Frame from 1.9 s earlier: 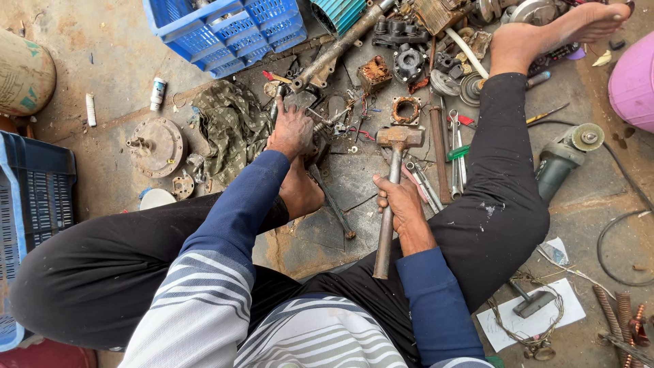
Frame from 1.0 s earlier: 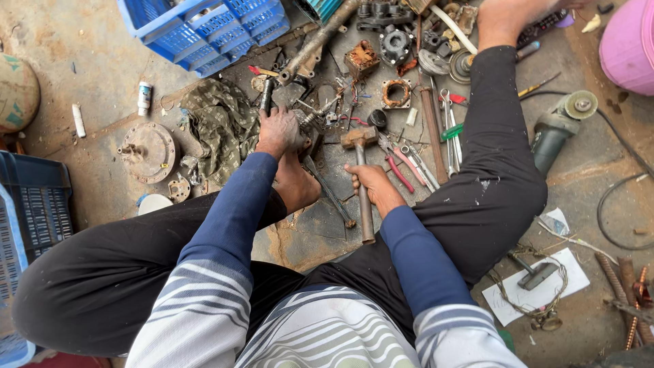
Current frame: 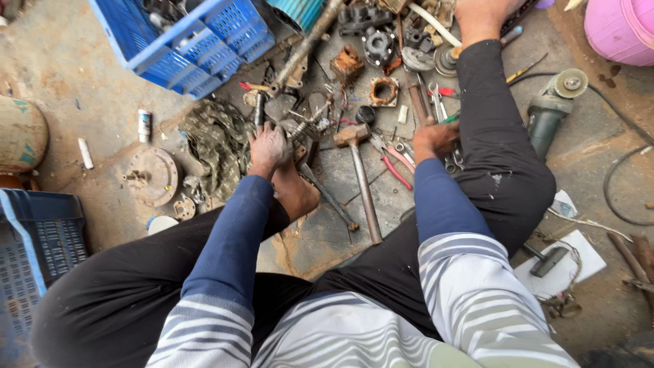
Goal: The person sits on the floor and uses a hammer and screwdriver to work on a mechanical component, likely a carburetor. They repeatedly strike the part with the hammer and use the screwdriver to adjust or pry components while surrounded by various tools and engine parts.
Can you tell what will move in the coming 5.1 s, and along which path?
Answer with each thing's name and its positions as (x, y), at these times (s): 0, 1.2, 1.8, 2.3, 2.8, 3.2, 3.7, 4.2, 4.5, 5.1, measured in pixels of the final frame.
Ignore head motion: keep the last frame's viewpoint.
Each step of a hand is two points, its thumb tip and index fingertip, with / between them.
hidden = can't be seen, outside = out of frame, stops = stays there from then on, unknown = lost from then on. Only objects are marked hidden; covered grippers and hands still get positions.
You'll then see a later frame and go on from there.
yellow screwdriver with green handle: (455, 117) (326, 191) (311, 201) (314, 204) (327, 192) stops
left hand: (289, 140)/(278, 133) (317, 166)/(319, 168) (310, 168)/(307, 174) (313, 167)/(306, 174) (320, 158)/(306, 158) (318, 166)/(308, 169) (315, 164)/(308, 168) (311, 165)/(307, 169) (311, 164)/(307, 167) (307, 159)/(303, 164)
right hand: (432, 121)/(458, 124) (342, 220)/(339, 201) (310, 223)/(311, 204) (315, 228)/(318, 208) (333, 217)/(334, 196) (335, 217)/(336, 197) (336, 216)/(336, 196) (335, 216)/(333, 194) (336, 218)/(334, 196) (335, 210)/(332, 190)

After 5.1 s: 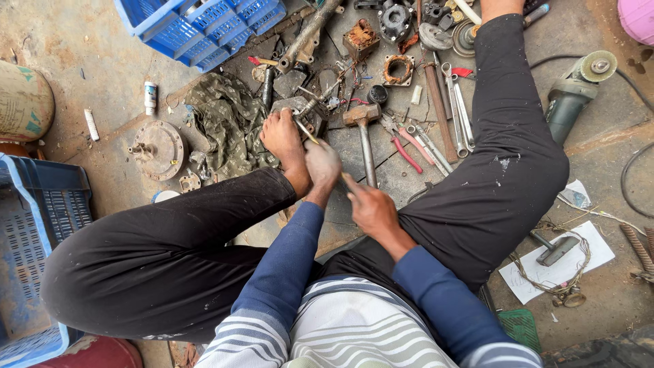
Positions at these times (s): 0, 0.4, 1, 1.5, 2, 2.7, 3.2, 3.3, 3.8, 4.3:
yellow screwdriver with green handle: (341, 176) (343, 170) (334, 169) (318, 150) (344, 116) (359, 101) (386, 73) (396, 70) (419, 73) (420, 78)
steel chisel: (343, 184) (343, 184) (343, 184) (343, 184) (343, 184) (343, 184) (343, 184) (343, 184) (342, 182) (351, 166)
left hand: (322, 141)/(318, 146) (332, 145)/(321, 148) (326, 144)/(319, 149) (313, 132)/(310, 135) (299, 110)/(301, 108) (296, 109)/(295, 109) (277, 73)/(270, 72) (276, 66)/(271, 66) (333, 188)/(347, 170) (345, 169)/(345, 161)
right hand: (350, 194)/(347, 174) (352, 200)/(350, 178) (344, 198)/(345, 175) (342, 178)/(335, 155) (365, 157)/(358, 135) (381, 153)/(376, 134) (406, 136)/(407, 116) (416, 132)/(418, 110) (406, 126)/(439, 113) (399, 128)/(410, 126)

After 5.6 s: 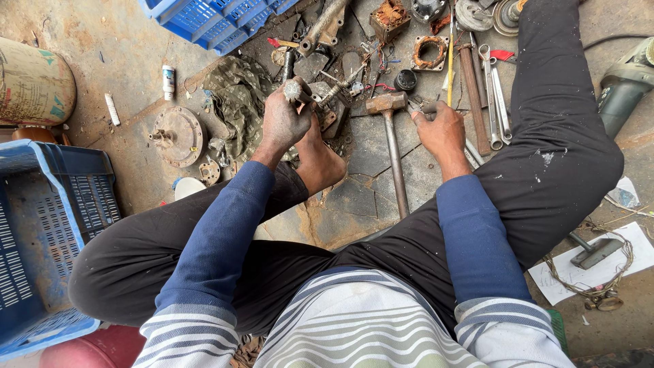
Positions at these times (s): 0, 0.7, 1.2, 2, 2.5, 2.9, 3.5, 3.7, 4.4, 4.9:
metal-handled hammer: (392, 140) (392, 140) (391, 136) (388, 130) (304, 127) (250, 155) (256, 148) (293, 92) (541, 4) outside
steel chisel: (293, 100) (295, 110) (295, 89) (300, 84) (297, 93) (296, 96) (294, 92) (305, 91) (299, 92) (303, 83)
left hand: (313, 106)/(307, 98) (319, 109)/(309, 103) (322, 93)/(312, 91) (321, 93)/(314, 87) (315, 97)/(311, 90) (316, 100)/(310, 90) (317, 100)/(313, 85) (320, 98)/(313, 84) (313, 105)/(310, 84) (320, 100)/(316, 86)
right hand: (415, 116)/(427, 113) (386, 159)/(398, 156) (389, 157)/(397, 153) (381, 143)/(392, 145) (368, 129)/(377, 82) (339, 129)/(324, 78) (344, 122)/(333, 75) (383, 93)/(392, 29) outside (468, 70)/(463, 86)

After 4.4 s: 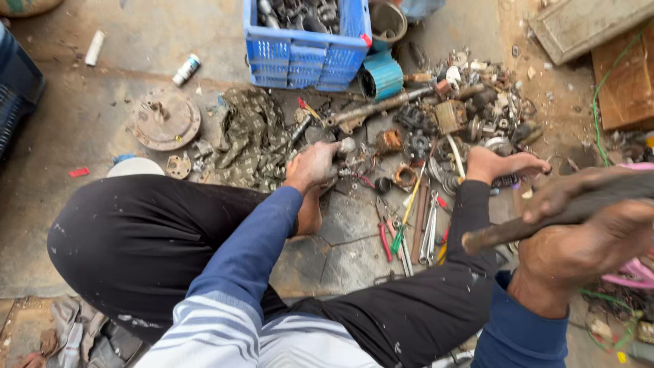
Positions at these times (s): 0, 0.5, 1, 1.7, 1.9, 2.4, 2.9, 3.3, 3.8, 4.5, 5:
metal-handled hammer: (582, 204) (535, 169) (412, 192) (392, 229) (395, 228) (392, 227) (392, 227) (394, 228) (396, 229) (396, 232) (408, 219)
steel chisel: (338, 150) (351, 146) (350, 139) (391, 159) (408, 142) (453, 94) (473, 97) (464, 104) (457, 130) (440, 167) (397, 216)
left hand: (339, 164)/(344, 150) (344, 165)/(345, 154) (344, 158)/(345, 144) (346, 146)/(346, 142) (351, 137)/(352, 133) (356, 127)/(357, 125) (358, 138)/(359, 134) (351, 133)/(352, 131) (343, 146)/(336, 153) (347, 184)/(343, 190) (335, 253)/(348, 251)
right hand: (571, 187)/(533, 179) (501, 208)/(483, 214) (412, 206)/(402, 221) (392, 226)/(378, 231) (396, 227)/(380, 237) (391, 226)/(380, 228) (390, 225)/(377, 236) (391, 225)/(379, 233) (390, 227)/(377, 238) (377, 229)/(376, 238) (389, 213)/(387, 217)

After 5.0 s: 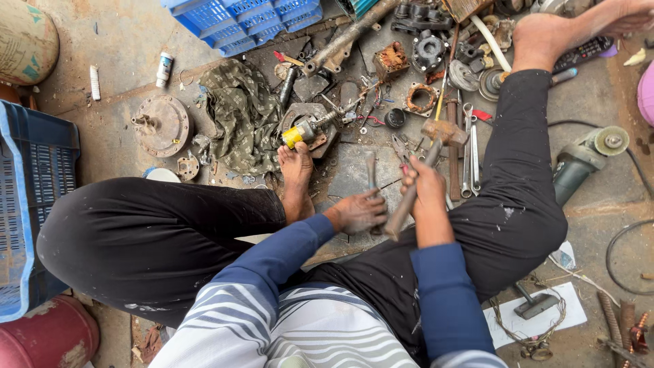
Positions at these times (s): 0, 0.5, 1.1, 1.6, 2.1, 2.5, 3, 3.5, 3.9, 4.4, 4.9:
metal-handled hammer: (427, 164) (418, 152) (404, 206) stops
steel chisel: (372, 189) (346, 240) stops
metal shaft assembly with spring: (326, 120) (330, 115) (343, 113) (393, 91) (407, 97) (408, 95) (423, 104) (409, 94) (402, 100) (405, 101) (403, 109)
left hand: (371, 219)/(385, 212) (315, 137)/(302, 117) (332, 129)/(300, 96) (379, 136)/(338, 48) (359, 132)/(351, 57) (368, 132)/(365, 51) (378, 164)/(368, 29) (374, 153)/(347, 58) (366, 161)/(350, 60) (365, 151)/(349, 47) (367, 161)/(353, 61)
right hand: (414, 158)/(415, 162) (402, 149)/(406, 161) (361, 173)/(361, 166) (435, 55)/(394, 51) (432, 61)/(418, 52) (438, 66)/(429, 46) (466, 96)/(449, 51) (452, 77)/(456, 45) (452, 89)/(449, 57) (429, 90)/(441, 64) (456, 94)/(454, 68)

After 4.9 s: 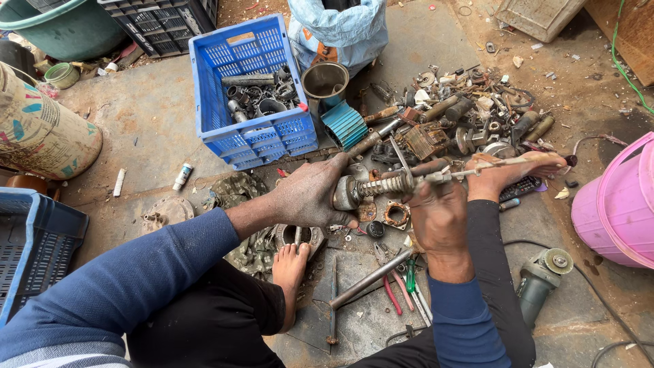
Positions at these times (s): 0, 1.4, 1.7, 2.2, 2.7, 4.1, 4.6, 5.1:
metal shaft assembly with spring: (383, 186) (379, 196) (360, 220) (360, 211) (388, 202) hidden hidden hidden
left hand: (355, 231)/(350, 163) (340, 244)/(356, 199) (331, 264)/(363, 207) (333, 257)/(366, 199) (371, 250)/(380, 201) (431, 241)/(456, 189) unknown
right hand: (416, 186)/(415, 172) (404, 215)/(384, 173) (376, 253)/(367, 194) (372, 242)/(365, 190) (426, 192)/(391, 184) (403, 207)/(380, 206) unknown

